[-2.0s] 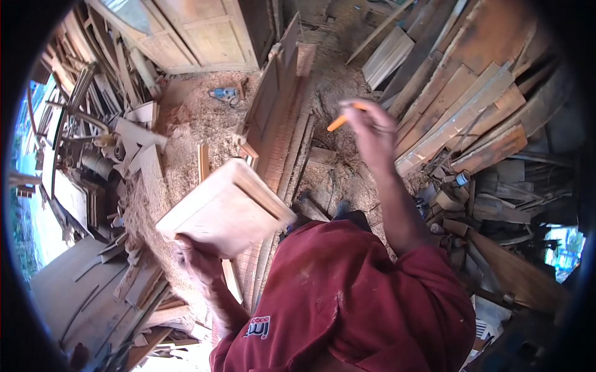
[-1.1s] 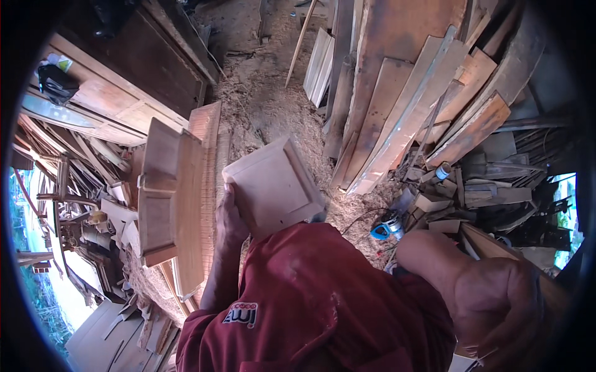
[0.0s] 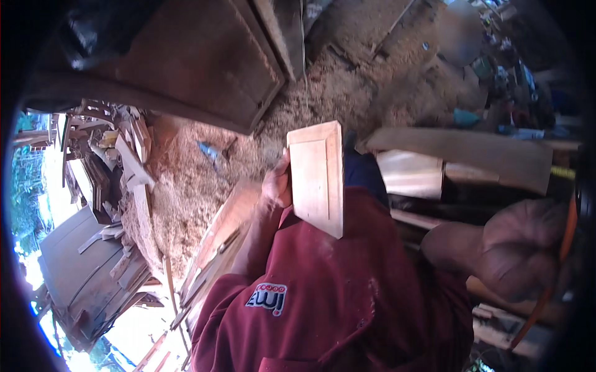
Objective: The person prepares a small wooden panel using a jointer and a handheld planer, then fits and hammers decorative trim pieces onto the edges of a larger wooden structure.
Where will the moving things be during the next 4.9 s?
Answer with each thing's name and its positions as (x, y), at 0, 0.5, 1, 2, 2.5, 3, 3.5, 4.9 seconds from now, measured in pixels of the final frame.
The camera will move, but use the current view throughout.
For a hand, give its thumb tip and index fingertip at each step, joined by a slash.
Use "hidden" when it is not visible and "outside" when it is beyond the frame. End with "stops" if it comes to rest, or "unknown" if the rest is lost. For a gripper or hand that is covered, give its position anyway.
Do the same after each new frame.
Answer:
small wooden panel: (317, 177) (358, 43) outside outside outside hidden hidden hidden
left hand: (284, 151)/(305, 147) (333, 21)/(346, 27) outside outside outside outside outside unknown
right hand: (557, 269)/(572, 263) (517, 13)/(517, 13) unknown

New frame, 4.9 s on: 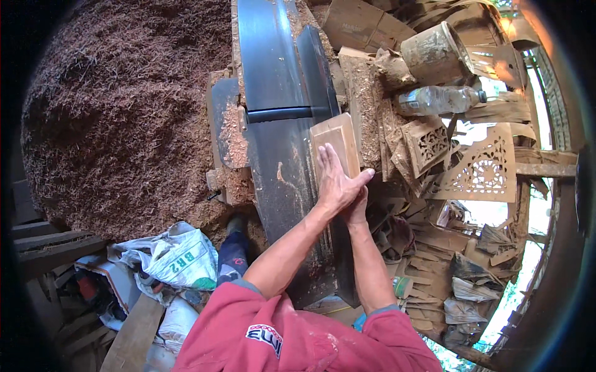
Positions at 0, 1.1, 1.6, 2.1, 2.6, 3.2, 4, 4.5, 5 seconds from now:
small wooden panel: (335, 147) (331, 106) (325, 84) (323, 72) (344, 102) (334, 148) (326, 99) (321, 75) (338, 78)
left hand: (370, 173)/(324, 147) (362, 120)/(317, 102) (360, 92)/(314, 80) (357, 76)/(311, 66) (386, 120)/(330, 97) (366, 168)/(322, 143) (360, 110)/(315, 95) (351, 80)/(306, 69) (312, 66)/(304, 78)
right hand: (347, 178)/(339, 166) (357, 128)/(333, 121) (360, 93)/(323, 85) (350, 85)/(335, 78) (376, 128)/(344, 116) (350, 176)/(341, 166) (345, 120)/(333, 110) (340, 90)/(323, 80) (342, 116)/(346, 107)

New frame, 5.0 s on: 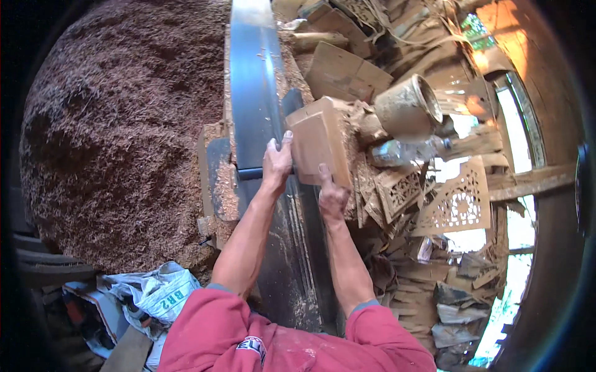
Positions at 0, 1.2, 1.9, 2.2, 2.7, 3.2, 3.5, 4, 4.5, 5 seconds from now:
small wooden panel: (319, 143) (317, 212) (310, 176) (309, 163) (305, 141) (318, 171) (318, 223) (312, 186) (309, 168) (306, 145)
left hand: (297, 134)/(289, 142) (340, 227)/(305, 209) (336, 184)/(300, 170) (335, 164)/(299, 154) (330, 138)/(295, 132) (347, 183)/(309, 166) (343, 235)/(309, 217) (337, 194)/(302, 181) (335, 168)/(299, 160) (335, 141)/(298, 134)
right hand: (321, 176)/(325, 169) (319, 241)/(327, 225) (315, 204)/(322, 189) (319, 182)/(318, 171) (309, 159)/(314, 145) (337, 197)/(328, 189) (328, 249)/(329, 238) (322, 212)/(323, 198) (317, 187)/(317, 174) (312, 163)/(317, 147)

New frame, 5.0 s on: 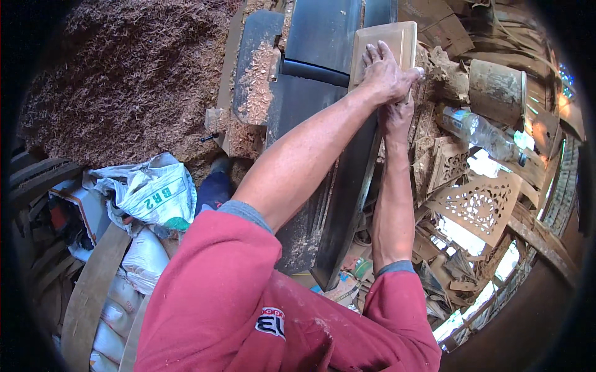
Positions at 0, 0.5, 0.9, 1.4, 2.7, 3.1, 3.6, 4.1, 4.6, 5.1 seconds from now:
small wooden panel: (384, 60) (396, 46) (372, 124) (334, 180) (195, 357) (216, 361) outside outside outside (130, 371)
left hand: (424, 76)/(376, 43) (359, 36)/(338, 12) (219, 150)/(208, 131) (215, 147)/(209, 133) (208, 362)/(206, 360) (234, 369)/(232, 367) outside outside outside outside
right hand: (386, 85)/(396, 69) (413, 58)/(415, 57) (416, 159)/(404, 135) (374, 211)/(357, 183) (199, 359)/(199, 353) (207, 364)/(211, 359) (194, 367)/(201, 368) (172, 368)/(177, 370) (157, 369)/(161, 371) (129, 364)/(132, 367)

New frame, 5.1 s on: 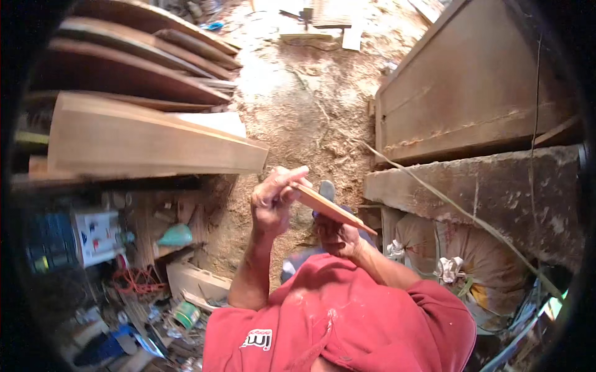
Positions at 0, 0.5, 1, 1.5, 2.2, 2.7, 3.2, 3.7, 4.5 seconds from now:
small wooden panel: (331, 206) (288, 82) (285, 27) outside (212, 1) outside outside outside outside
left hand: (296, 188)/(302, 168) (247, 41)/(270, 42) outside outside outside outside outside outside outside
right hand: (334, 205)/(325, 217) (325, 111)/(295, 112) (307, 51)/(287, 49) outside outside outside outside outside outside

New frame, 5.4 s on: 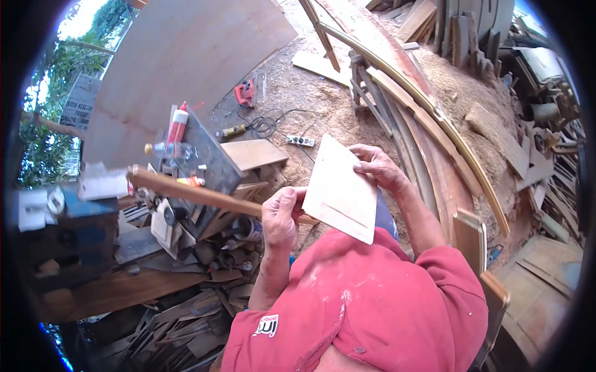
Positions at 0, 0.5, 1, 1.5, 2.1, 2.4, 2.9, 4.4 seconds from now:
small wooden panel: (341, 189) (347, 81) (300, 23) (244, 0) outside outside outside outside
left hand: (289, 188)/(308, 189) (312, 50)/(304, 45) (272, 14)/(272, 20) outside/(232, 2) outside (246, 2)/(248, 5) outside outside
right hand: (354, 169)/(344, 154) (313, 93)/(305, 103) (292, 28)/(280, 39) outside/(264, 8) outside outside outside outside

